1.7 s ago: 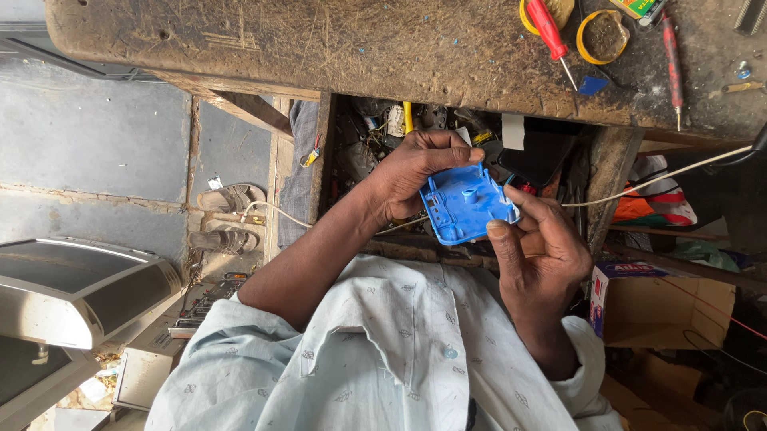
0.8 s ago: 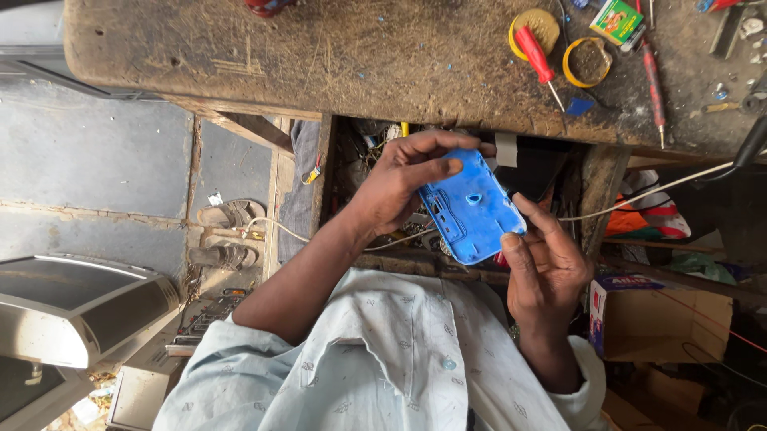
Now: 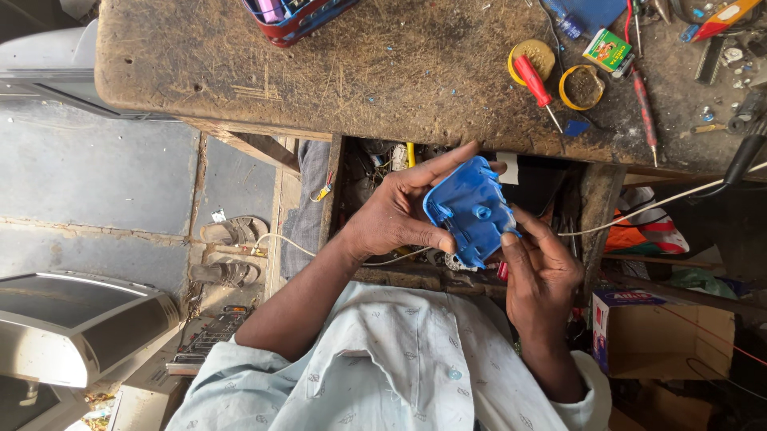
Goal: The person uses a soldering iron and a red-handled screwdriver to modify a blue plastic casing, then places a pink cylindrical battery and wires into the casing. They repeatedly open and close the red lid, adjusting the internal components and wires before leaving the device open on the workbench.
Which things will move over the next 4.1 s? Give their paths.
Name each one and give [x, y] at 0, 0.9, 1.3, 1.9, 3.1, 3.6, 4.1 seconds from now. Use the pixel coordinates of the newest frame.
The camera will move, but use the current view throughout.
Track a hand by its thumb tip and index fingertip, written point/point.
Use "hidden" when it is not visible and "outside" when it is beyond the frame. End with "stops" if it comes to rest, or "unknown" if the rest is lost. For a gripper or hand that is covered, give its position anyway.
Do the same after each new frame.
red and blue plastic lid: [470, 211] [489, 203] [558, 184] [580, 150] [479, 151] [441, 119] [533, 27]
blue plastic speaker casing: [297, 17] [297, 17] outside [384, 42] [426, 81] [426, 81] [438, 89]
pink cylindrical battery: [271, 8] [271, 8] [281, 8] [346, 46] [392, 78] [392, 78] [400, 77]
left hand: [453, 254]/[474, 146] [456, 205]/[469, 167] [341, 59]/outside [379, 108]/outside [459, 199]/[464, 177] [403, 142]/[417, 116] [390, 85]/[351, 6]
right hand: [506, 238]/[510, 208] [535, 235]/[484, 198] [600, 242]/[547, 171] [617, 222]/[563, 144] [488, 216]/[570, 133] [464, 176]/[453, 89] [535, 101]/outside

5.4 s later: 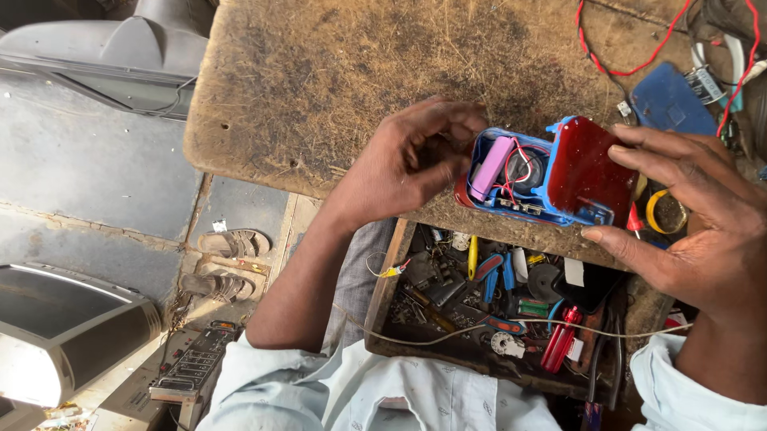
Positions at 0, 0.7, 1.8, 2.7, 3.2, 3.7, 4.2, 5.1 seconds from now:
red and blue plastic lid: [591, 172] [680, 244] [686, 201] [690, 123] [651, 108] stops
blue plastic speaker casing: [518, 177] [530, 185] [513, 185] [541, 190] [525, 199] stops
pink cylindrical battery: [491, 168] [494, 170] [486, 172] [507, 172] [498, 179] [499, 182] [497, 183] [518, 175]
left hand: [462, 163]/[484, 118] [473, 214]/[499, 94] [459, 209]/[506, 98] [477, 216]/[520, 104] [466, 220]/[514, 94] [465, 209]/[495, 90] [453, 210]/[501, 96] [475, 214]/[508, 89]
right hand: [587, 232]/[617, 152] [625, 248]/[664, 188] [705, 260]/[708, 178] [670, 161]/[686, 128] [539, 185]/[529, 156] [528, 180]/[503, 151] [523, 165]/[507, 142] [556, 166]/[539, 151]

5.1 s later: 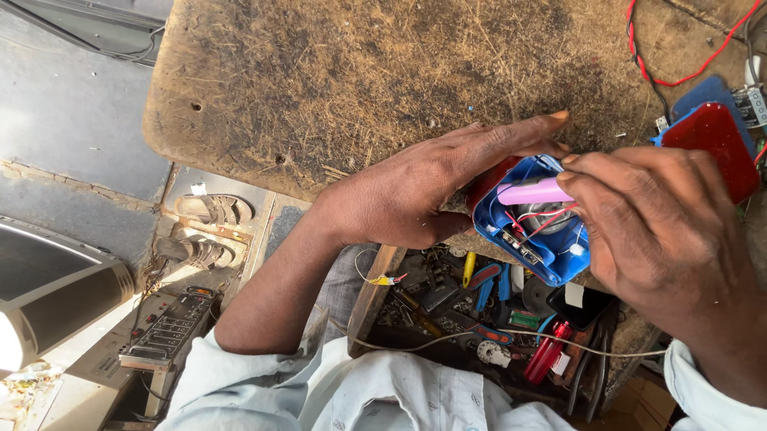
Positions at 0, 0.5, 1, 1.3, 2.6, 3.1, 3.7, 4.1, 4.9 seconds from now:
blue plastic speaker casing: [533, 218] [532, 214] [536, 214] [535, 211] [536, 208] [542, 202] [543, 204] [544, 203] [534, 204]
pink cylindrical battery: [537, 192] [549, 189] [559, 189] [563, 187] [568, 186] [568, 183] [567, 185] [570, 184] [563, 185]
left hand: [486, 236]/[557, 108] [472, 227]/[553, 115] [470, 228]/[557, 118] [474, 225]/[557, 111] [472, 222]/[544, 116] [470, 218]/[552, 110] [471, 218]/[551, 114] [470, 218]/[552, 117] [468, 218]/[552, 136]
right hand: [587, 195]/[573, 179] [582, 203]/[581, 188] [583, 211]/[595, 201] [584, 212]/[605, 201] [594, 211]/[621, 196] [595, 214]/[611, 190] [595, 220]/[610, 187] [592, 218]/[615, 180] [589, 218]/[601, 182]

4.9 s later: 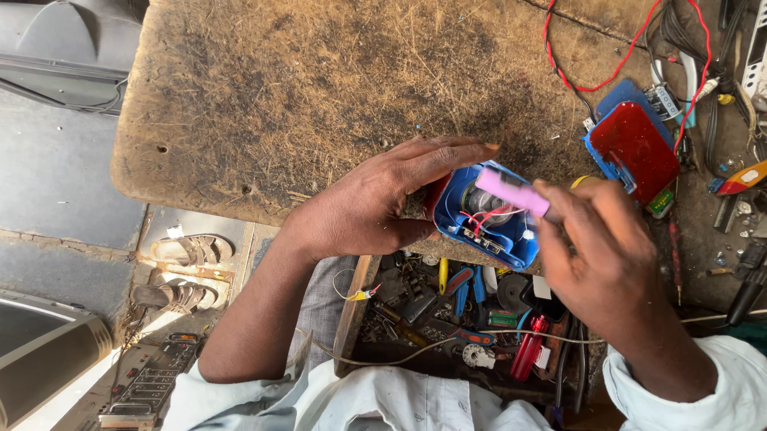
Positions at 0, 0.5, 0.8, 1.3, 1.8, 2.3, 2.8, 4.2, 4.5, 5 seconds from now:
blue plastic speaker casing: [485, 213] [489, 212] [491, 213] [493, 211] [491, 212] [487, 214] [489, 214] [501, 214] stops
left hand: [430, 232]/[490, 150] [430, 232]/[486, 140] [431, 234]/[487, 143] [429, 236]/[487, 145] [430, 238]/[487, 149] [432, 240]/[487, 151] [428, 238]/[486, 153] [431, 234]/[491, 151] [437, 235]/[489, 153] [444, 236]/[457, 173]
right hand: [540, 220]/[543, 187] [534, 213]/[540, 190] [529, 221]/[538, 191] [536, 220]/[548, 184] [537, 218]/[549, 190] [534, 208]/[530, 183] [518, 215]/[522, 182] [588, 198]/[592, 178] [565, 207]/[556, 189] [558, 242]/[566, 221]

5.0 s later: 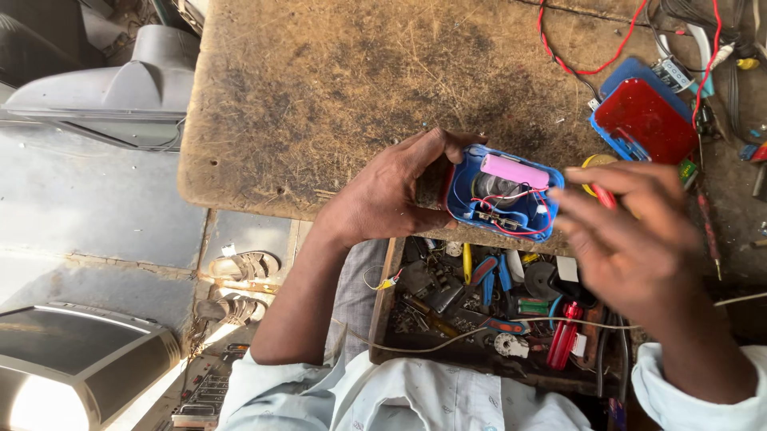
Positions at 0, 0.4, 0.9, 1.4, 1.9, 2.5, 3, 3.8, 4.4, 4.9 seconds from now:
red and blue plastic lid: [644, 122] [644, 122] [644, 122] [644, 122] [644, 122] [641, 115] [549, 181] [637, 190] [703, 159] [705, 142]
pink cylindrical battery: [515, 172] [507, 171] [507, 172] [514, 173] [512, 169] [510, 164] [492, 167] [508, 174] stops
left hand: [451, 221]/[453, 160] [451, 225]/[455, 161] [452, 228]/[474, 170] [441, 223]/[478, 174] [442, 223]/[478, 171] [441, 218]/[467, 137] [445, 221]/[469, 128] [502, 257]/[473, 106] [495, 204]/[476, 92] [483, 192]/[475, 98]
right hand: [557, 213]/[556, 189] [499, 233]/[460, 210] [460, 240]/[467, 208] [564, 208]/[583, 167] [677, 153]/[731, 90] [624, 160]/[665, 89] [558, 232]/[580, 154] [623, 242]/[690, 169] [671, 193]/[742, 157] [679, 178]/[716, 149]

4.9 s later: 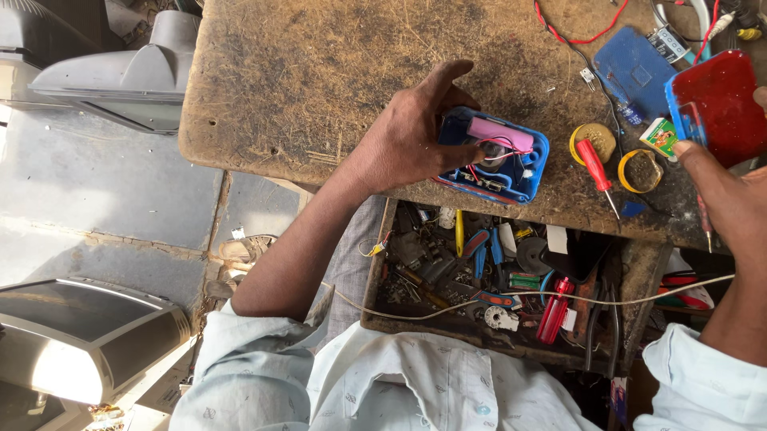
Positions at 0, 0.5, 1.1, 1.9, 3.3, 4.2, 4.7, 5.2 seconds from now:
red and blue plastic lid: [717, 110] [716, 96] [706, 88] [685, 89] stops
blue plastic speaker casing: [491, 157] [492, 156] [490, 157] [481, 158] [474, 158] [474, 158] [482, 161] [485, 160]
left hand: [478, 155]/[470, 58] [477, 155]/[472, 82] [462, 158]/[477, 92] [462, 159]/[478, 99] [465, 158]/[474, 95] [472, 163]/[476, 101] [473, 161]/[476, 104] [471, 159]/[471, 107]
right hand: [689, 151]/[730, 120] [687, 135]/[692, 130] [691, 122]/[731, 83] [499, 185]/[489, 172] [480, 159]/[474, 153] [486, 165]/[483, 155] [517, 161]/[500, 147] [535, 161]/[506, 147]

